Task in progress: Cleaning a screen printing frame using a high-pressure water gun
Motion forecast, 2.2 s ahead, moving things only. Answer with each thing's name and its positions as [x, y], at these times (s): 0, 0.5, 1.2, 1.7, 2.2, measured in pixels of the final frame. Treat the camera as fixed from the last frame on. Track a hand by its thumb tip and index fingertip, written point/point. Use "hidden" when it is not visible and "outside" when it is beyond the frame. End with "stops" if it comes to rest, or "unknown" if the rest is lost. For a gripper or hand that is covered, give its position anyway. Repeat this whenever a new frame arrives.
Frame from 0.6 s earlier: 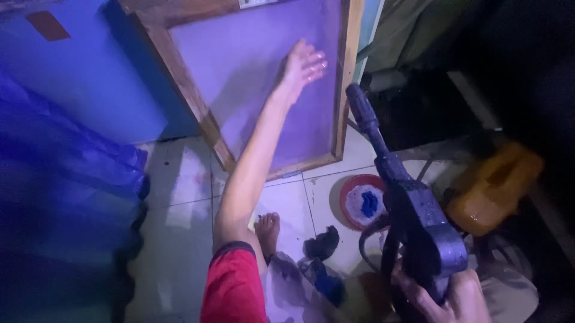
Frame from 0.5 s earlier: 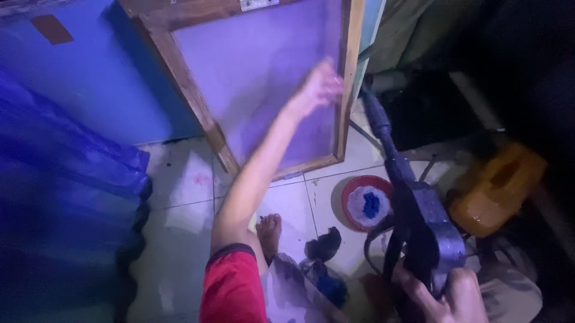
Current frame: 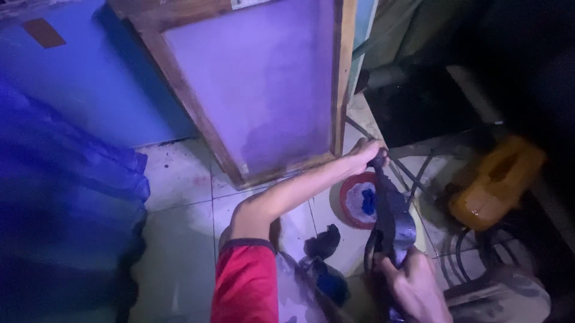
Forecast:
black high-pressure water gun: [391, 224] [386, 225] [377, 213] [371, 175] [378, 151]
left hand: [382, 143]/[385, 147] [385, 157]/[387, 163] [381, 150]/[376, 152] [385, 121]/[383, 112] [407, 107]/[408, 96]
right hand: [386, 262]/[392, 263] [378, 258]/[382, 267] [368, 243]/[373, 250] [355, 200]/[359, 197] [400, 163]/[401, 161]

